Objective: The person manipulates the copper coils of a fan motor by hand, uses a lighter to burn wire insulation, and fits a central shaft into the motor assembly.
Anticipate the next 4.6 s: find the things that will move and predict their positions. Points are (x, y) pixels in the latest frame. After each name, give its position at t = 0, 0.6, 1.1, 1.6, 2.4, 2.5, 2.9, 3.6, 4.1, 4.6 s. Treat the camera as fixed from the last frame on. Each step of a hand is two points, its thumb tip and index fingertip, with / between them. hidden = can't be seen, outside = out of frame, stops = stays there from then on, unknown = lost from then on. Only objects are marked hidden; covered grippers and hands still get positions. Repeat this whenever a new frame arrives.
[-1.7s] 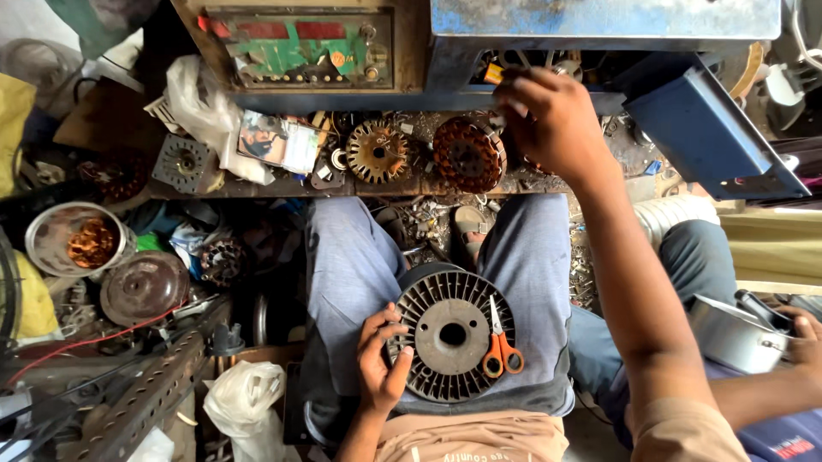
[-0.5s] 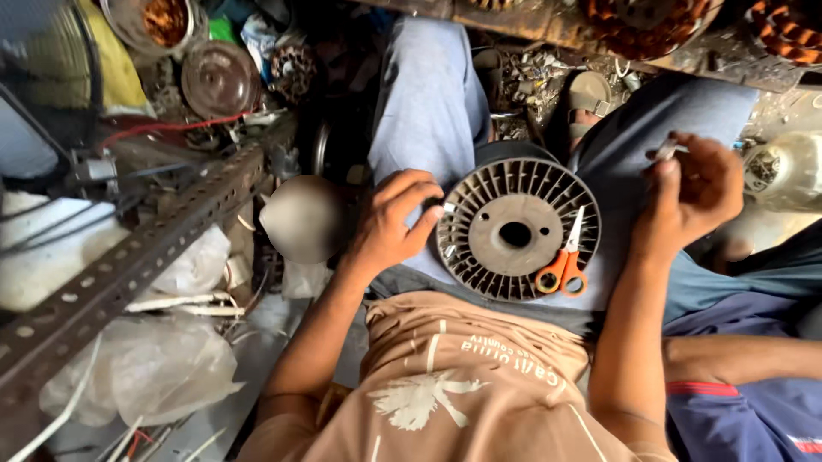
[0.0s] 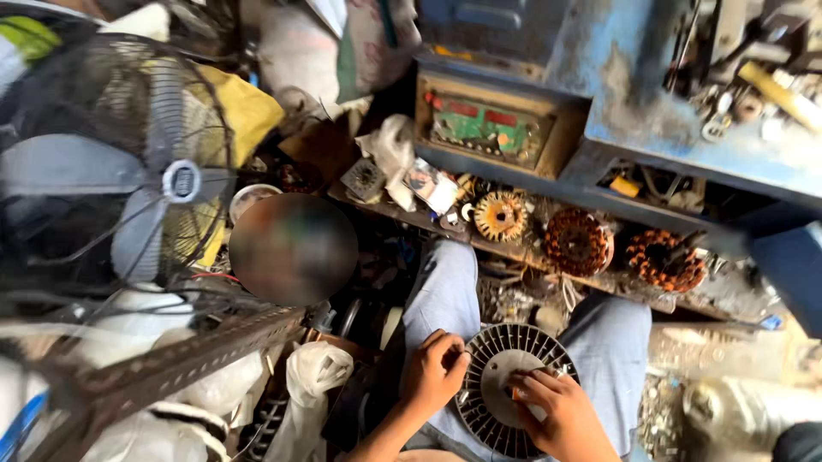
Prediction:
small orange and white matchbox: hidden hidden hidden hidden hidden hidden hidden (544, 299) (542, 315) (537, 332)
left hand: (466, 356)/(460, 353) (461, 355)/(459, 349) (487, 390)/(482, 384) (478, 366)/(473, 359) (518, 355)/(521, 347) (519, 360)/(525, 352) (516, 367)/(523, 360) (528, 307)/(539, 306) (526, 309)/(538, 309) (521, 333)/(528, 324)
right hand: (522, 411)/(514, 392) (509, 381)/(502, 366) (505, 382)/(492, 364) (592, 320)/(590, 271) (503, 422)/(492, 406) (502, 410)/(494, 395) (524, 399)/(523, 383) (547, 319)/(561, 316) (547, 322)/(558, 303) (543, 329)/(546, 314)

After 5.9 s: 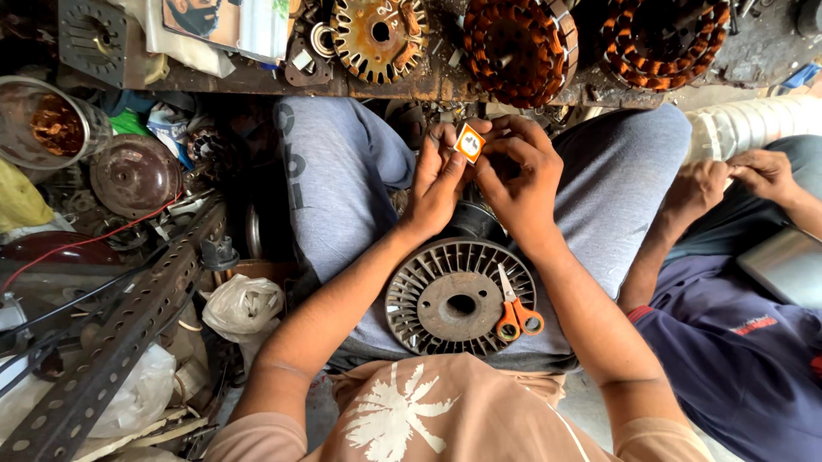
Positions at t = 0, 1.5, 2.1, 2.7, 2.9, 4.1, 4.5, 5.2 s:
small orange and white matchbox: (469, 142) (475, 157) (467, 141) (442, 104) (410, 25) (402, 8) stops
wooden matchstick: hidden (503, 167) (481, 171) (525, 129) (559, 118) (553, 95) (553, 93) (552, 103)
copper-wound fan stator with steel rim: (519, 49) (519, 49) (519, 49) (519, 49) (519, 49) (533, 37) (537, 36) (564, 23)
left hand: (461, 154)/(462, 143) (465, 166)/(462, 143) (465, 163)/(449, 140) (455, 127)/(432, 95) (420, 56)/(397, 16) (529, 109)/outside (533, 102)/outside (547, 89)/outside
right hand: (481, 159)/(488, 149) (515, 174)/(523, 168) (490, 173)/(498, 161) (541, 138)/(548, 134) (564, 128)/(566, 121) (561, 107)/(591, 107) (562, 106)/(591, 108) (558, 114)/(589, 112)

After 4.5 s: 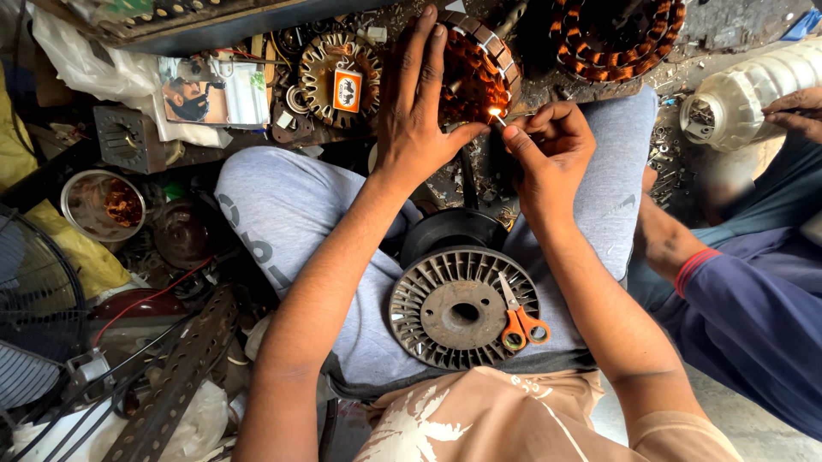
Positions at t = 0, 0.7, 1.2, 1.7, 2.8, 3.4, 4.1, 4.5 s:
wooden matchstick: (498, 119) (499, 128) (504, 122) (499, 125) (504, 131) (498, 124) (487, 86) (494, 82)
copper-wound fan stator with steel rim: (473, 71) (474, 70) (485, 65) (501, 59) stops
left hand: (488, 126)/(438, 33) (485, 122)/(437, 28) (567, 68)/(541, 81) (571, 59)/(558, 86) (553, 22)/(559, 46) (541, 9)/(555, 37) (543, 10)/(560, 35) outside/(560, 24)
right hand: (510, 129)/(537, 124) (507, 137)/(536, 128) (514, 133)/(540, 125) (509, 136)/(536, 126) (520, 141)/(547, 138) (509, 133)/(541, 140) (506, 95)/(549, 135) (510, 96)/(551, 137)

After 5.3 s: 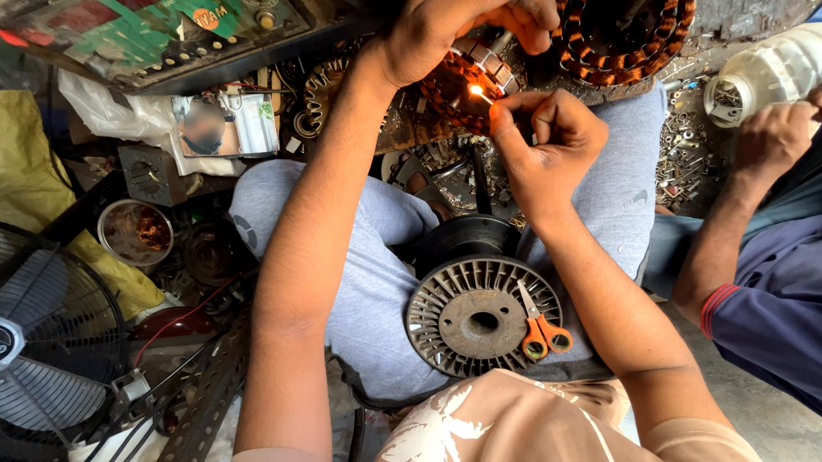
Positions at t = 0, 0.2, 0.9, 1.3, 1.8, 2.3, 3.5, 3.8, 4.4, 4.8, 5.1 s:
wooden matchstick: (484, 98) (487, 96) (484, 93) (484, 92) (563, 90) (659, 57) (653, 59) (657, 57) (656, 62) (656, 47) (648, 59)
left hand: outside/(542, 13) outside/(542, 13) outside/(541, 10) outside/(539, 9) outside/(531, 7) outside outside/(538, 0) outside outside outside outside
right hand: (502, 109)/(546, 143) (502, 107)/(544, 143) (501, 104)/(543, 144) (501, 106)/(539, 142) (590, 101)/(625, 136) (668, 71)/(699, 114) (662, 73)/(694, 117) (665, 72)/(697, 116) (665, 76)/(690, 117) (661, 61)/(689, 107) (655, 72)/(686, 113)

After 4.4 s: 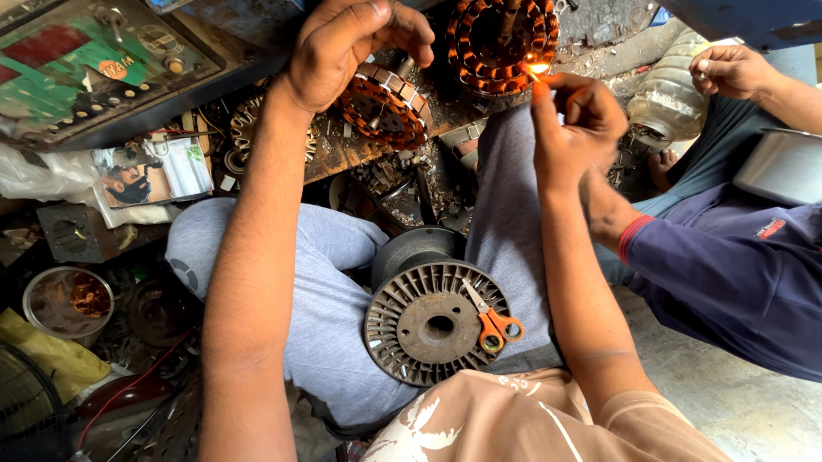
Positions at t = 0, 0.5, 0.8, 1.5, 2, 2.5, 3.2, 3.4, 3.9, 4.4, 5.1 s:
wooden matchstick: (534, 76) (531, 63) (529, 74) (502, 87) (509, 88) (507, 82) (506, 76) (505, 74) (506, 74) (510, 88) outside
left hand: (376, 11)/(418, 36) (376, 8)/(413, 34) (374, 8)/(413, 33) (376, 16)/(416, 42) (375, 19)/(421, 41) (380, 22)/(425, 42) (382, 23)/(427, 43) (383, 24)/(427, 44) (382, 20)/(427, 40) (380, 26)/(425, 47) (417, 91)/(413, 74)
right hand: (545, 86)/(572, 116) (538, 75)/(569, 109) (537, 84)/(570, 113) (513, 94)/(543, 128) (510, 94)/(518, 95) (509, 93)/(517, 97) (508, 89)/(518, 98) (506, 85)/(520, 104) (509, 84)/(517, 92) (512, 98)/(520, 101) outside

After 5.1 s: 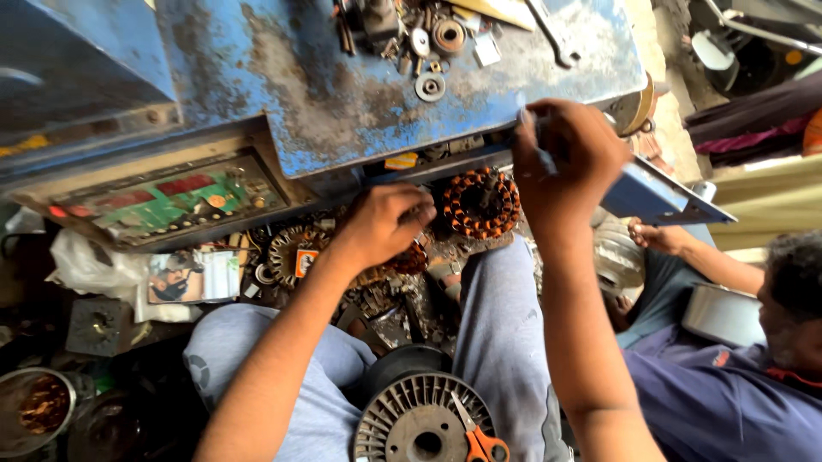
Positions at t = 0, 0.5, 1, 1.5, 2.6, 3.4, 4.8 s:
wooden matchstick: (523, 110) (512, 85) (512, 85) hidden hidden hidden hidden
copper-wound fan stator with long shaft: (482, 203) (482, 203) (524, 204) (584, 402) outside (421, 446) (424, 444)
copper-wound fan stator with steel rim: (401, 257) (401, 257) (401, 257) (401, 257) (401, 257) (401, 257) (405, 216)
left hand: (435, 215)/(431, 204) (445, 237)/(425, 178) (522, 172)/(515, 156) (558, 299)/(552, 299) (419, 434)/(420, 416) (420, 421)/(412, 412) (424, 255)/(381, 188)
right hand: (526, 120)/(539, 130) (510, 212)/(529, 192) (481, 237)/(543, 184) (541, 410)/(588, 325) (482, 453)/(478, 418) outside (436, 246)/(433, 209)

